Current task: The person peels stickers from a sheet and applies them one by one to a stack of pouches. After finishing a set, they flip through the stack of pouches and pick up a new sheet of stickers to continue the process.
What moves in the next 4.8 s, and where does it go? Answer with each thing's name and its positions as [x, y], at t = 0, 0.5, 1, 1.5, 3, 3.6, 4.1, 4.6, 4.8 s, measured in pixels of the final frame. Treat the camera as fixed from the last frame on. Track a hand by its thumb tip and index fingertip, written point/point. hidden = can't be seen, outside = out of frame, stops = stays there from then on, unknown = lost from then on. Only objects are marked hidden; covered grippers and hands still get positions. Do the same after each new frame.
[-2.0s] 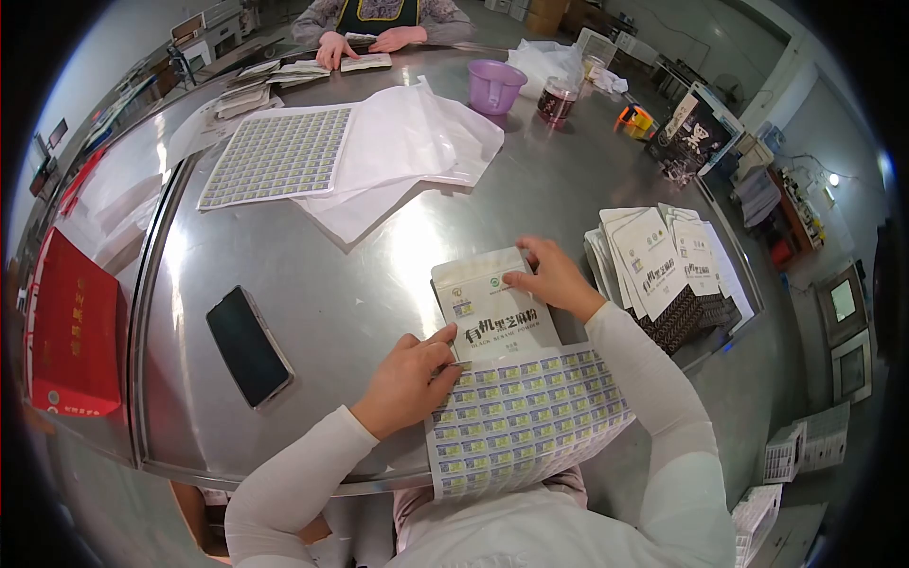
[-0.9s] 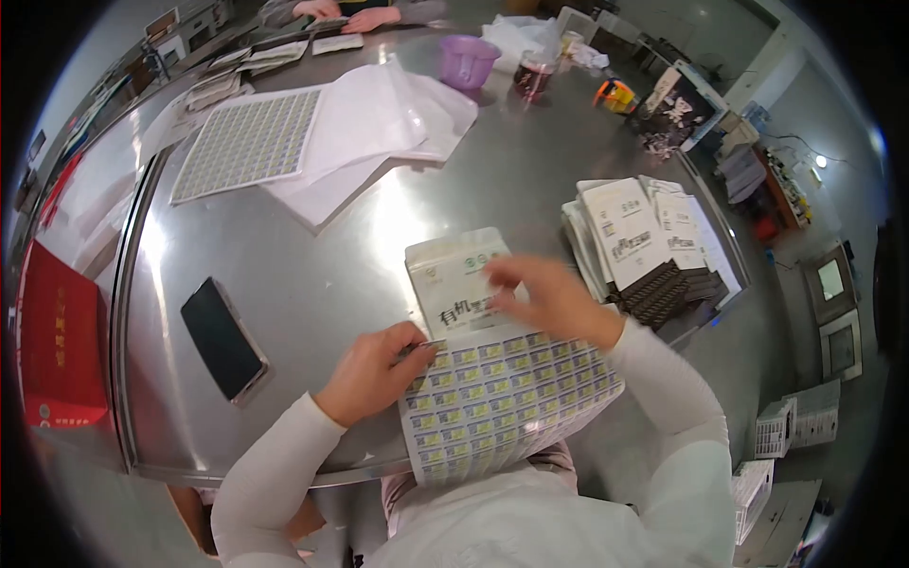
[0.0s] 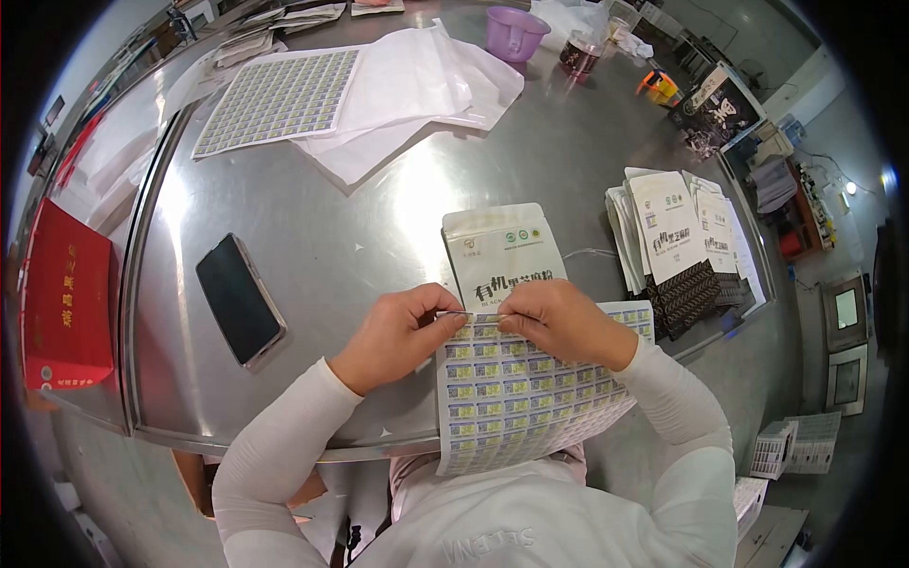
left hand: [457, 321]/[454, 321] [454, 309]/[449, 317] [465, 333]/[457, 330] [466, 333]/[458, 330] [462, 311]/[459, 318] [447, 295]/[452, 316] [464, 316]/[468, 291] [465, 318]/[468, 291] [466, 324]/[469, 295]
right hand: [501, 326]/[507, 320] [490, 315]/[498, 303] [479, 261]/[491, 264] [472, 263]/[488, 261] [504, 300]/[502, 271] [485, 321]/[492, 316] [483, 264]/[493, 267] stops

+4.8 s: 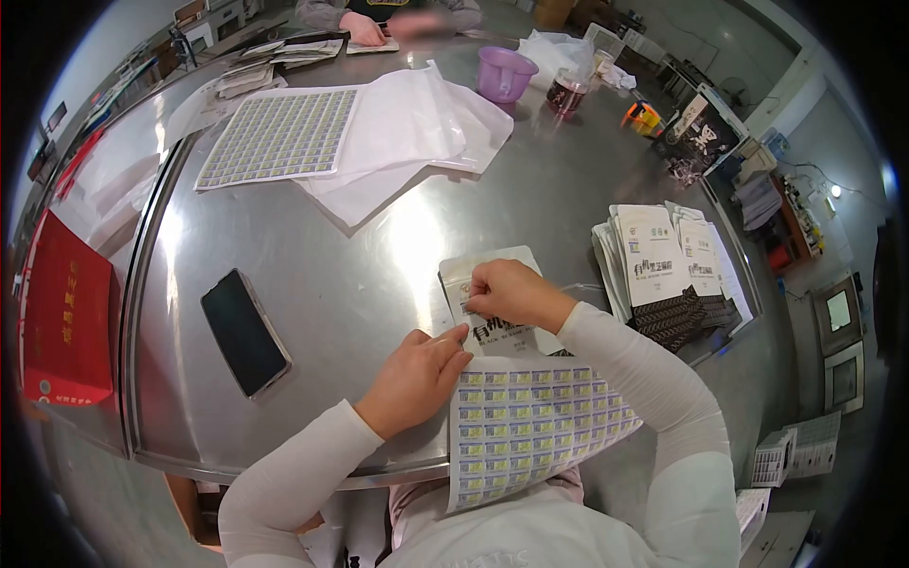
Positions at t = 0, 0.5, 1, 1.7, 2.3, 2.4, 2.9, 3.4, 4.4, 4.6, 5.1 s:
sheet of green and purple stickers: [535, 429] [539, 429] [541, 433] [544, 431] [532, 416] [523, 416] [505, 413] [499, 420] [492, 446] [473, 451] [455, 445]
white and brown printed pouch: [501, 322] [501, 322] [504, 310] [535, 296] [655, 271] stops
left hand: [464, 359]/[466, 332] [467, 365]/[457, 362] [470, 365]/[467, 336] [462, 357]/[467, 339] [432, 328]/[426, 339] [425, 324]/[421, 337] [376, 314]/[382, 329] [380, 372]/[359, 328] [475, 409]/[468, 390] [468, 400]/[457, 389] [469, 385]/[458, 377]
right hand: [472, 305]/[482, 302] [486, 300]/[501, 264] [510, 283]/[525, 241] [570, 264]/[566, 248] [626, 292]/[630, 269] [618, 315]/[621, 289] [603, 348]/[603, 326] [594, 331]/[597, 312] [545, 373]/[546, 365] [534, 379]/[539, 369] [537, 367]/[539, 355]

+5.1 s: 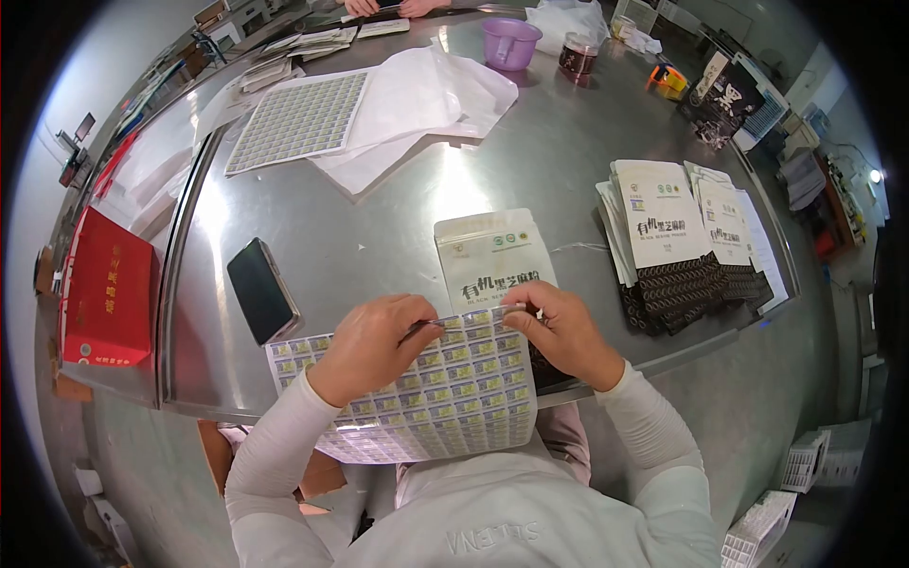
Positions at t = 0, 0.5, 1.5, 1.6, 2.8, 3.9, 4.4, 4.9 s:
white and brown printed pouch: [496, 273] [496, 273] [496, 273] [496, 273] [496, 273] [501, 281] [656, 231] [648, 210]
left hand: [435, 332]/[426, 324] [429, 341]/[420, 335] [431, 330]/[425, 323] [429, 326]/[426, 321] [448, 334]/[440, 325] [449, 332]/[441, 326] [439, 313]/[433, 310] [433, 311]/[427, 304]
right hand: [507, 319]/[512, 307] [499, 324]/[503, 318] [511, 318]/[509, 311] [512, 320]/[511, 315] [461, 263]/[474, 267] [518, 222]/[531, 211] [594, 178]/[599, 149] [472, 295]/[479, 283]

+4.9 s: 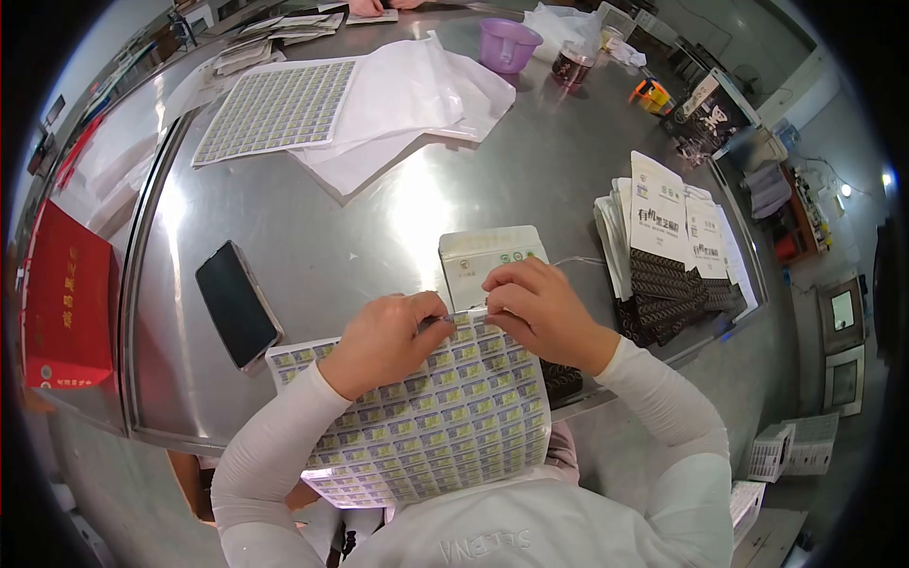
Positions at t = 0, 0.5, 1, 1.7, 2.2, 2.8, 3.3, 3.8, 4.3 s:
white and brown printed pouch: [497, 270] [497, 270] [507, 304] [667, 224] [665, 236] [665, 236] [665, 236] [665, 236] hidden
white and brown printed pouch: hidden hidden hidden [502, 286] [502, 286] [502, 286] [502, 286] [504, 308] [600, 264]
left hand: [447, 332]/[437, 324] [454, 346]/[447, 339] [453, 346]/[444, 339] [459, 337]/[448, 327] [445, 334]/[435, 326] [448, 339]/[441, 330] [454, 351]/[443, 346] [454, 351]/[442, 346] [457, 352]/[450, 340]
right hand: [491, 316]/[499, 304] [472, 280]/[483, 282] [509, 261]/[529, 221] [663, 160]/[670, 138] [488, 336]/[495, 321] [489, 289]/[500, 284] [473, 284]/[486, 287] [525, 250]/[547, 227] [642, 180]/[643, 180]

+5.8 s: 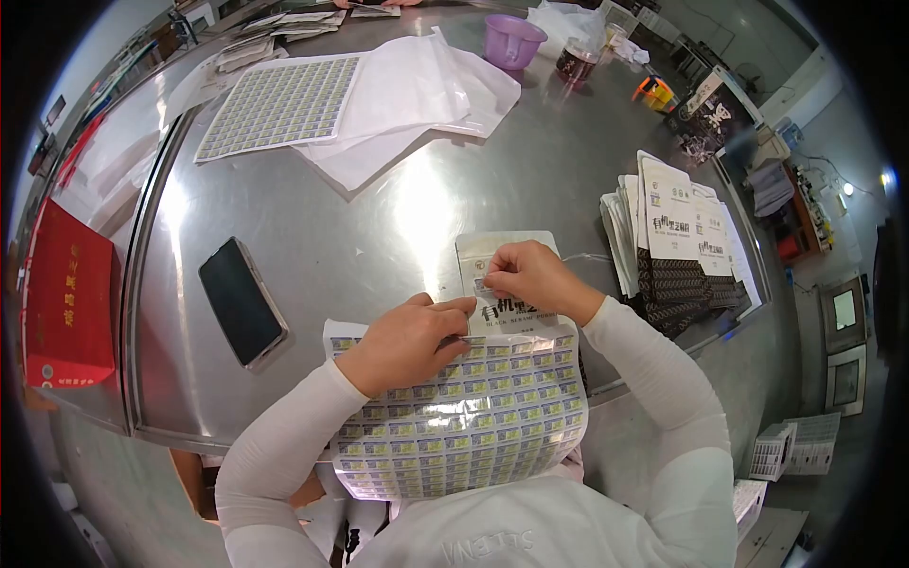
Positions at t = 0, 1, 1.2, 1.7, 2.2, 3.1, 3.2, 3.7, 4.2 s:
sheet of green and purple stickers: [454, 412] [460, 414] [460, 413] [462, 403] [467, 408] [470, 414] stops
white and brown printed pouch: [513, 298] [517, 299] [536, 287] [672, 237] [672, 237] [672, 237] [672, 237] [672, 237] hidden
white and brown printed pouch: hidden hidden hidden [514, 290] [514, 290] [514, 290] [514, 290] [517, 303] [581, 275]
left hand: [462, 353]/[453, 345] [464, 350]/[453, 343] [464, 350]/[454, 342] [465, 340]/[458, 329] [453, 335]/[446, 327] [463, 354]/[453, 347] [463, 354]/[453, 347] [464, 352]/[451, 350] [466, 357]/[458, 350]
right hand: [487, 282]/[498, 288] [553, 248]/[563, 239] [587, 231]/[594, 230] [521, 308]/[522, 271] [491, 332]/[498, 318] [488, 288]/[499, 291] [487, 289]/[501, 290] [532, 261]/[553, 242] [629, 201]/[633, 200]

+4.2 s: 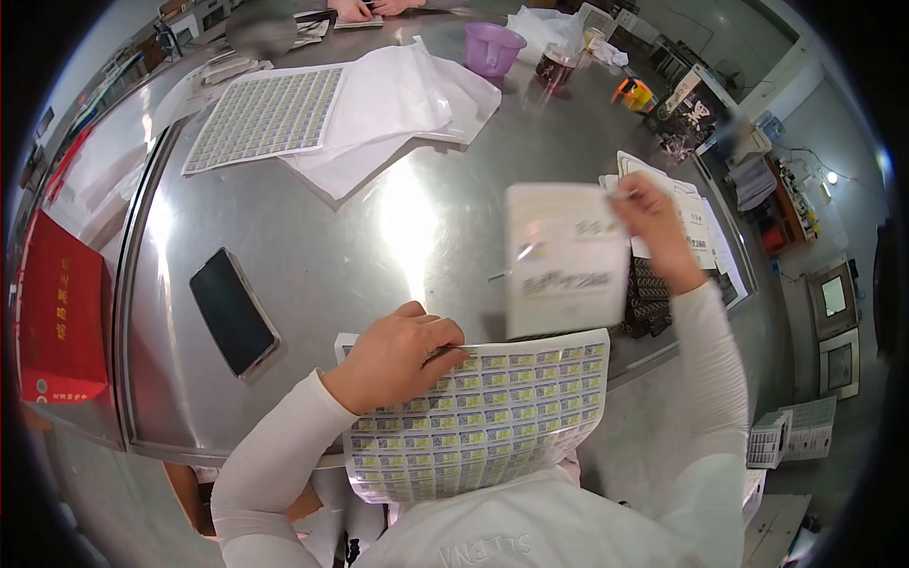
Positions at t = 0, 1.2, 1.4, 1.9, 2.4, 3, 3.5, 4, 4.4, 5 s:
sheet of green and purple stickers: [472, 415] [258, 267] stops
black smartphone: [233, 312] [160, 167] [177, 149] hidden hidden hidden hidden hidden hidden hidden
white and brown printed pouch: [567, 273] [643, 245] [643, 245] [637, 244] [628, 262] [604, 269] [608, 274] stops
stack of white and brown pouches: [646, 258] [646, 258] [646, 258] [643, 250] [635, 263] [609, 270] [613, 275] stops
left hand: [458, 358]/[450, 352] [141, 232]/[138, 232] [188, 190]/[170, 177] [656, 178]/[638, 151] [619, 200]/[598, 176] [624, 267]/[599, 244] [620, 272]/[588, 240] [618, 278]/[588, 243] stops
right hand: [610, 199]/[615, 199] [617, 251]/[630, 215] [642, 252]/[660, 216] [656, 266]/[679, 238] [653, 265]/[673, 240] [640, 261]/[650, 248] [644, 262]/[634, 260] [647, 269]/[643, 266] [637, 268]/[636, 266] [638, 267]/[641, 265]

